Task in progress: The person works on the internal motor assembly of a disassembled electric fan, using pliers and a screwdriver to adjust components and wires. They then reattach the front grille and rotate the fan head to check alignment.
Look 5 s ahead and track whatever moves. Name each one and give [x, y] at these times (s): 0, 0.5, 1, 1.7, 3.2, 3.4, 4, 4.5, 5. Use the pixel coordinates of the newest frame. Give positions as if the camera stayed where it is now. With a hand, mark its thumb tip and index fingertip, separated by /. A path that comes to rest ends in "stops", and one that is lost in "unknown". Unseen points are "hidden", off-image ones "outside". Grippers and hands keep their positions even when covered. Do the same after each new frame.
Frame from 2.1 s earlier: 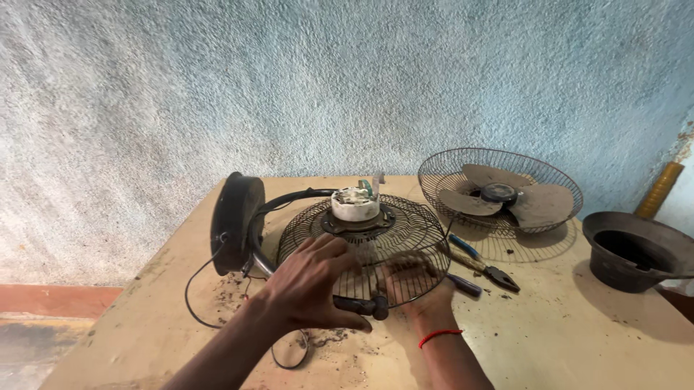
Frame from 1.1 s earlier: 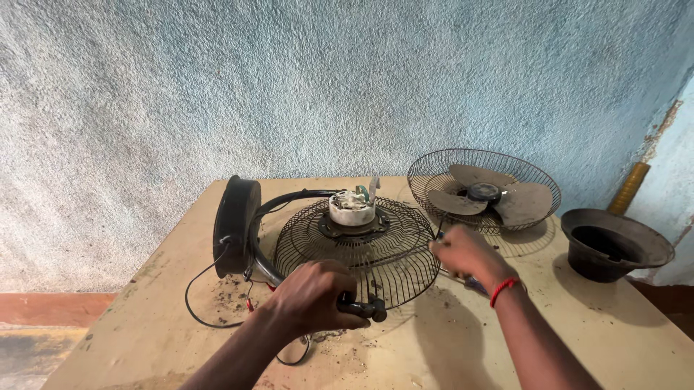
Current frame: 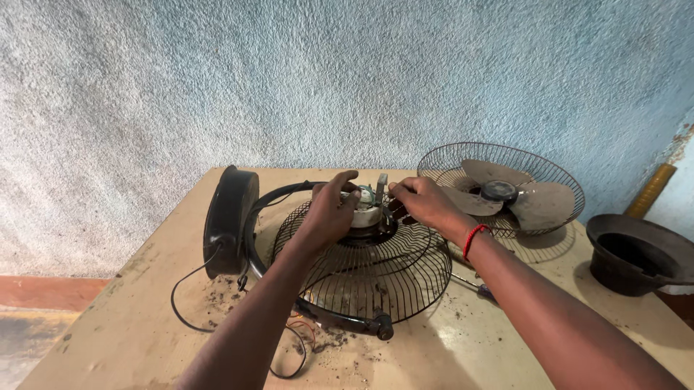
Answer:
black table fan with rear grille and exposed motor: [347, 241] [345, 245] [343, 245] [345, 247] [342, 249] [342, 247] [342, 240] [337, 234] [333, 222]
left hand: [356, 196]/[355, 174] [352, 206]/[358, 195] [317, 212]/[321, 202] [324, 239]/[328, 228] [349, 350]/[331, 261] [347, 344]/[332, 273] [329, 310]/[346, 272] [327, 285]/[342, 260] [318, 284]/[330, 242]
right hand: [390, 185]/[392, 200] [378, 178]/[388, 182] [364, 187]/[364, 180] [364, 190]/[363, 181] [443, 258]/[437, 270] [443, 258]/[435, 261] [451, 250]/[445, 255] [455, 240]/[452, 250] [453, 218]/[446, 227]

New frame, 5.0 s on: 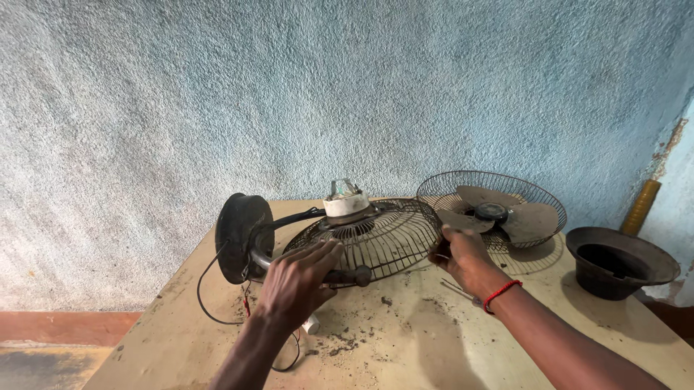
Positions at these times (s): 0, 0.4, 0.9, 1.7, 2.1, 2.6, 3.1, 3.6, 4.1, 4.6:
black table fan with rear grille and exposed motor: [342, 232] [328, 216] [323, 192] [280, 173] [278, 174] [259, 172] [235, 186] [243, 188] [275, 189] [294, 188]
long thin metal bolt: hidden hidden [327, 253] [327, 253] [326, 255] [370, 192] [355, 169] [367, 164] [388, 162] [415, 166]
left hand: [330, 284]/[339, 246] [321, 273]/[320, 229] [313, 249]/[301, 206] [253, 222]/[243, 192] [251, 225]/[242, 194] [226, 225]/[208, 190] [188, 243]/[177, 236] [180, 252]/[177, 230] [201, 251]/[200, 219] [214, 231]/[212, 219]
right hand: [444, 226]/[439, 234] [434, 188]/[429, 200] [426, 124]/[424, 141] [340, 249]/[342, 249] [344, 264]/[347, 264] [370, 196]/[372, 220] [328, 197]/[352, 195] [331, 185]/[349, 187] [357, 191]/[377, 190] [376, 199]/[395, 199]

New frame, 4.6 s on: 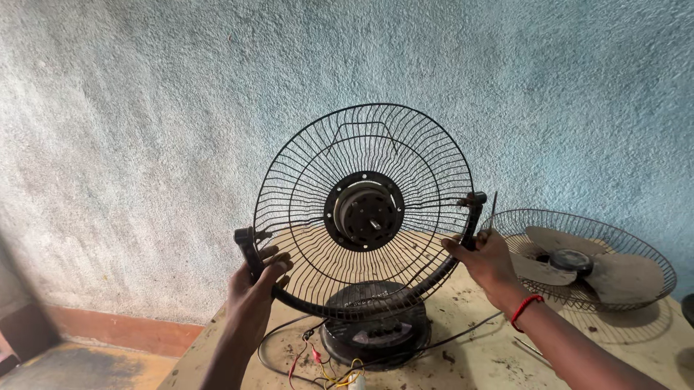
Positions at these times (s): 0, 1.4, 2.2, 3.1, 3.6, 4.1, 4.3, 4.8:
long thin metal bolt: [493, 210] [518, 225] [429, 250] [397, 253] [393, 246] stops
left hand: [281, 266]/[278, 252] [294, 279]/[255, 265] [350, 275]/[346, 269] [387, 294]/[391, 269] [388, 288]/[389, 267] [390, 263]/[386, 250] [393, 257]/[391, 245] [389, 262]/[391, 251]
right hand: [445, 243]/[466, 244] [515, 248]/[501, 266] [438, 276]/[431, 282] [398, 271]/[387, 286] [397, 257]/[380, 268] [416, 250]/[399, 272] [459, 250]/[451, 276] [516, 258]/[499, 261]

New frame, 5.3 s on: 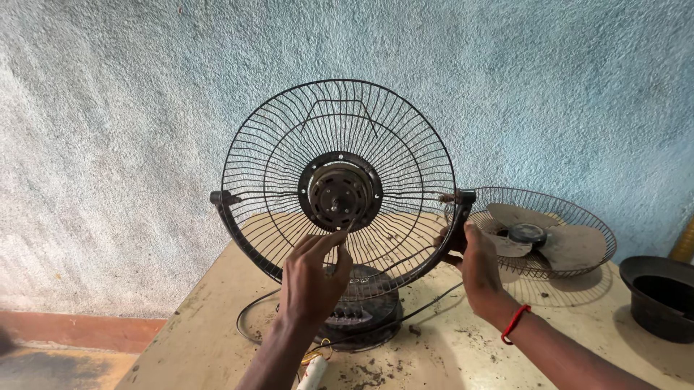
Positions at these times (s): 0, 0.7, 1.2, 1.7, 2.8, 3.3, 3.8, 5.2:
black table fan with rear grille and exposed motor: [340, 211] [324, 223] [297, 226] [296, 223] [270, 223] [271, 224] [270, 221] [278, 223]
long thin metal bolt: [351, 224] [306, 235] hidden hidden hidden hidden hidden hidden
left hand: [343, 250]/[344, 234] [291, 245]/[296, 232] [252, 238]/[264, 227] [251, 235]/[257, 226] [217, 233]/[230, 225] [228, 235]/[232, 230] [229, 234]/[233, 230] [240, 232]/[247, 233]
right hand: [472, 225]/[446, 238] [409, 289]/[417, 293] [303, 339]/[318, 327] [352, 249]/[357, 260] [331, 247]/[328, 237] [334, 235]/[326, 229] [322, 233]/[316, 231] [325, 224]/[321, 229]

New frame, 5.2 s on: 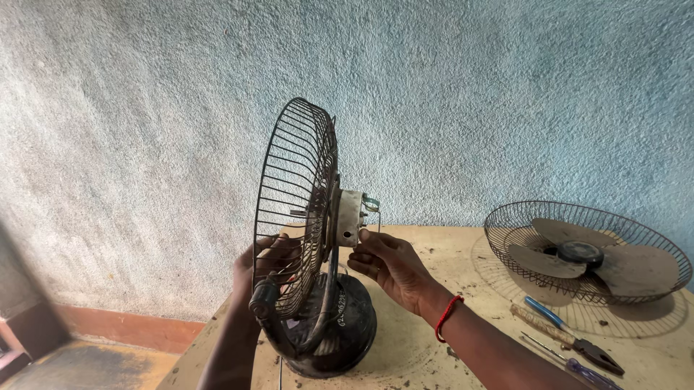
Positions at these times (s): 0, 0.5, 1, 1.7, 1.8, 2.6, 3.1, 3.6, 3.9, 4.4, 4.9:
left hand: [280, 241]/[286, 242] [286, 240]/[287, 242] [302, 259]/[307, 230] [288, 244]/[305, 242] [282, 243]/[297, 241] [286, 240]/[290, 237] [286, 241]/[291, 240] [279, 242]/[284, 238] [285, 243]/[292, 243] [286, 241]/[290, 238] [284, 235]/[288, 232]
right hand: [363, 236]/[358, 241] [340, 235]/[342, 239] [340, 228]/[355, 215] [352, 211]/[355, 208] [358, 202]/[359, 209] [357, 206]/[357, 210] [357, 208]/[357, 212] [357, 207]/[358, 212] [356, 207]/[356, 212] [359, 208]/[357, 213] [363, 207]/[360, 212]

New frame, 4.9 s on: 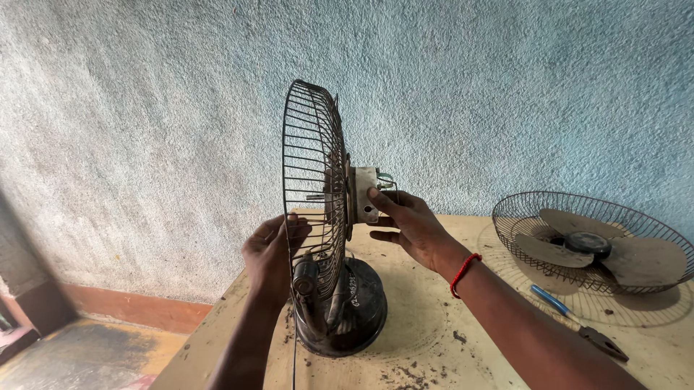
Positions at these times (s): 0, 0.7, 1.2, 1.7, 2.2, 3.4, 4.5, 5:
left hand: [292, 221]/[295, 218] [331, 230]/[337, 222] [326, 231]/[326, 223] [323, 235]/[327, 227] [322, 233]/[327, 226] [304, 231]/[322, 222] [348, 254]/[338, 247] [285, 255]/[286, 228]
right hand: [373, 195]/[368, 200] [378, 194]/[373, 196] [398, 202]/[393, 203] [391, 208]/[390, 208] [390, 209]/[386, 211] [385, 218]/[383, 213] [395, 233]/[389, 198] [402, 236]/[395, 218]

